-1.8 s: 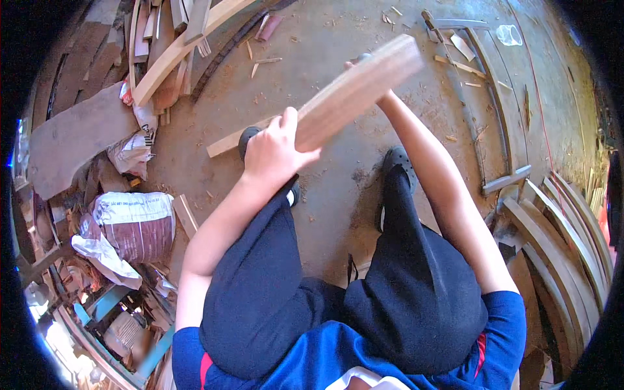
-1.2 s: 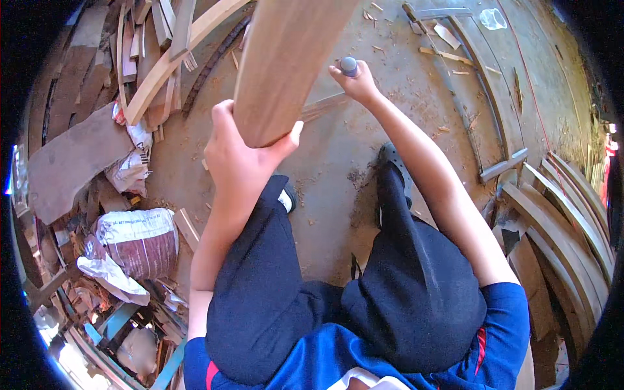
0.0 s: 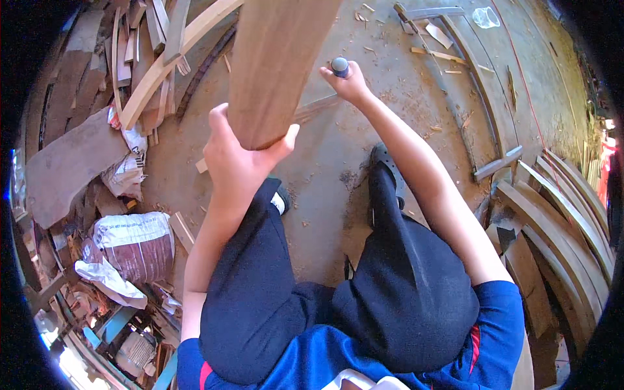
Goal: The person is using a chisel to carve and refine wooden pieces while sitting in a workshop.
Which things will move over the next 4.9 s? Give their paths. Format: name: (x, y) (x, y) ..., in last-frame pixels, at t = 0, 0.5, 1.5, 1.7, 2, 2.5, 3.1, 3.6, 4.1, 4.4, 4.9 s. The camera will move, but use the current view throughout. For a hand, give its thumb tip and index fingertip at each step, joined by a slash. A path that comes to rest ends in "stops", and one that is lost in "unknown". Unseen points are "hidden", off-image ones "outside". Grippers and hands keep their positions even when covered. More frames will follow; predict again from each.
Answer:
flat wooden striking block with round dents: (276, 63) (263, 95) (277, 93) (318, 98) (316, 102) (323, 102) (287, 91) (288, 91) (295, 90) (317, 95) (297, 107)
blue-handled chisel: (339, 68) (349, 69) (350, 67) (347, 68) (344, 69) (344, 67) (344, 65) (338, 68) (343, 68) (338, 74) (330, 84)
left hand: (294, 131)/(243, 109) (263, 142)/(263, 128) (288, 159)/(269, 106) (308, 170)/(290, 124) (320, 150)/(295, 122) (317, 158)/(302, 125) (294, 149)/(296, 122) (303, 151)/(299, 122) (295, 136)/(304, 120) (312, 151)/(308, 127) (280, 148)/(288, 155)
right hand: (321, 72)/(332, 79) (327, 69)/(335, 75) (327, 66)/(336, 74) (322, 70)/(327, 74) (322, 71)/(326, 73) (316, 74)/(319, 75) (322, 67)/(331, 75) (319, 71)/(332, 79) (322, 70)/(332, 77) (314, 77)/(320, 80) (316, 88)/(326, 91)

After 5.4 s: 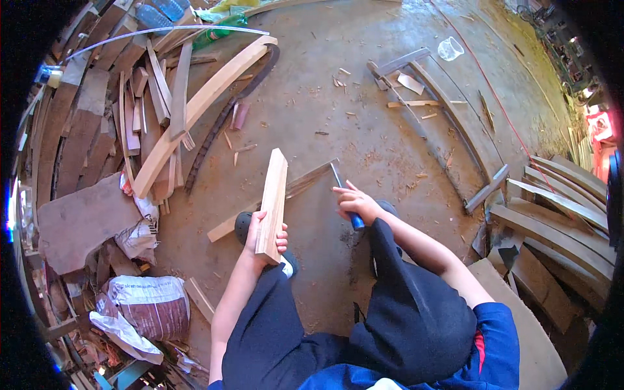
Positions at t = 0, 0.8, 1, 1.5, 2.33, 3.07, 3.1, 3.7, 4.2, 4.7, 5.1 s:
blue-handled chisel: (348, 200) (347, 166) (351, 156) (355, 157) (349, 154) (341, 136) (341, 137) (348, 132) (342, 136) (342, 135) (338, 142)
right hand: (343, 212)/(349, 213) (329, 168)/(336, 168) (331, 157)/(339, 159) (338, 155)/(345, 158) (330, 149)/(335, 154) (319, 130)/(327, 137) (319, 129)/(328, 138) (330, 118)/(336, 130) (323, 124)/(332, 136) (322, 125)/(331, 138) (319, 134)/(331, 146)

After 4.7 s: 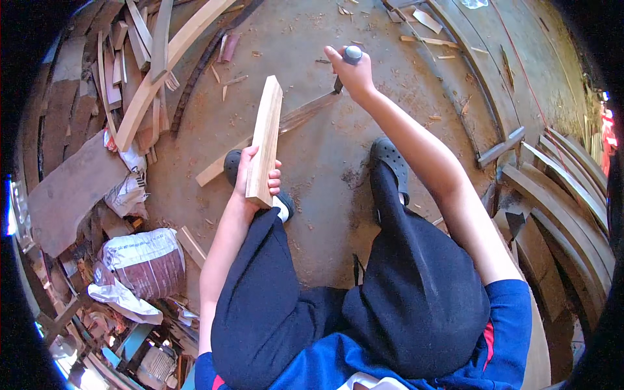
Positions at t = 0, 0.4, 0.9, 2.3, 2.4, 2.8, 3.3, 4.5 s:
flat wooden striking block with round dents: (261, 135) (258, 131) (290, 109) (311, 94) (287, 89) (269, 104) (282, 101) (279, 119)
blue-handled chisel: (348, 62) (342, 69) (325, 78) (326, 70) (327, 70) (343, 67) (329, 68) (323, 74)
right hand: (324, 50)/(334, 64) (320, 60)/(334, 74) (303, 76)/(320, 84) (305, 71)/(318, 78) (306, 72)/(320, 79) (319, 63)/(331, 74) (307, 68)/(322, 78) (306, 77)/(317, 82)

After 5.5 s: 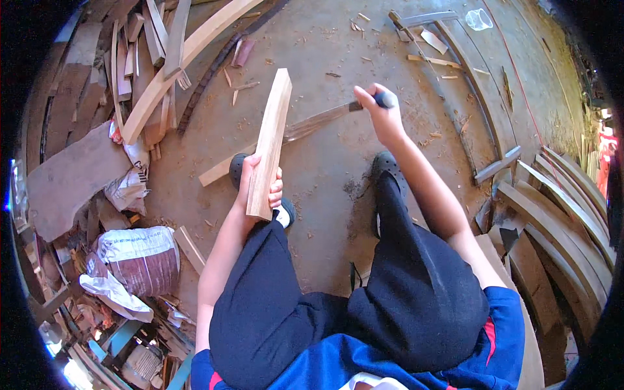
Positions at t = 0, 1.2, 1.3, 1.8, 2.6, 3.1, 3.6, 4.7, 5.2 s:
flat wooden striking block with round dents: (270, 141) (269, 142) (254, 135) (116, 305) (293, 155) (312, 133) (303, 123) (313, 124) (298, 131)
blue-handled chisel: (375, 101) (363, 90) (362, 91) (338, 88) (332, 121) (330, 110) (328, 99) hidden (320, 102)
left hand: (256, 152)/(280, 175) (252, 154)/(278, 177) (239, 157)/(263, 175) (105, 315)/(154, 318) (303, 231)/(284, 197) (329, 186)/(297, 169) (313, 181)/(282, 163) (320, 170)/(288, 155) (311, 178)/(281, 161)
right hand: (355, 92)/(365, 105) (342, 86)/(354, 95) (342, 85)/(354, 95) (314, 90)/(331, 95) (316, 113)/(325, 117) (310, 106)/(313, 103) (314, 103)/(315, 100) (311, 97)/(316, 97) (309, 108)/(312, 105)

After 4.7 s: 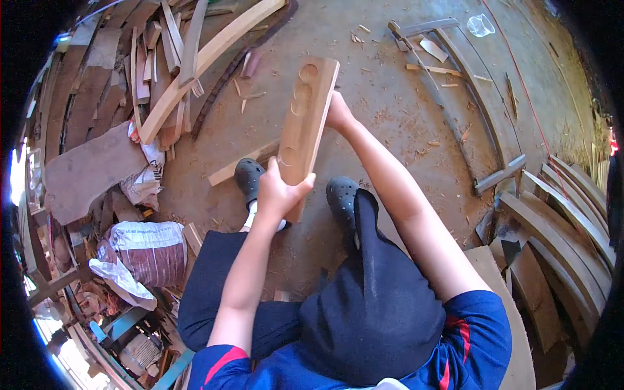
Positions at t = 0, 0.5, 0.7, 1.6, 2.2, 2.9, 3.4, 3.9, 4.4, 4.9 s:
flat wooden striking block with round dents: (304, 132) (291, 138) (171, 148) (191, 192) (292, 131) (278, 127) (295, 143) (282, 184) (270, 180) (269, 164)
blue-handled chisel: hidden (318, 111) (317, 112) (316, 114) (323, 109) (320, 114) (323, 119) (325, 137) (320, 138) (331, 118)
left hand: (309, 174)/(282, 160) (300, 180)/(276, 165) (264, 190)/(238, 163) (273, 187)/(256, 169) (309, 186)/(283, 170) (305, 190)/(281, 168) (314, 192)/(289, 176) (302, 221)/(289, 209) (280, 213)/(282, 212) (273, 188)/(286, 192)
right hand: (309, 107)/(314, 107) (308, 117)/(311, 114) (306, 117)/(309, 115) (306, 118)/(309, 116) (311, 116)/(313, 114) (312, 121)/(313, 119) (313, 127)/(310, 122) (312, 142)/(311, 139) (305, 144)/(308, 142) (310, 116)/(326, 125)

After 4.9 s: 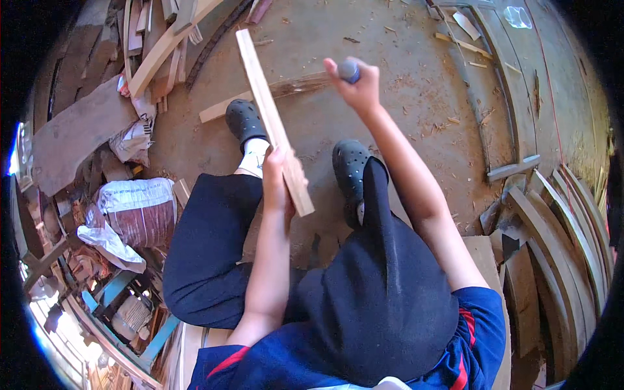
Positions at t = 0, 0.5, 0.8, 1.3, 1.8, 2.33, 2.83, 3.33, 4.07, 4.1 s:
flat wooden striking block with round dents: (271, 119) (275, 99) (268, 94) (300, 106) (308, 105) (313, 107) (319, 106) (307, 116) (320, 181) (320, 181)
blue-handled chisel: (350, 74) (397, 60) (398, 65) (485, 188) (428, 264) (453, 158) (395, 58) (401, 74) (403, 80) (403, 80)
left hand: (275, 147)/(289, 152) (262, 115)/(302, 125) (265, 122)/(304, 122) (304, 137)/(289, 122) (309, 139)/(295, 124) (314, 151)/(300, 151) (316, 150)/(304, 139) (316, 151)/(306, 147) (290, 109)/(281, 91) (291, 108)/(285, 88)
right hand: (326, 68)/(343, 81) (377, 43)/(381, 57) (379, 48)/(386, 64) (496, 175)/(480, 154) (484, 351)/(460, 350) (469, 153)/(462, 178) (374, 41)/(384, 57) (385, 57)/(390, 73) (389, 64)/(395, 81) (388, 65)/(394, 81)

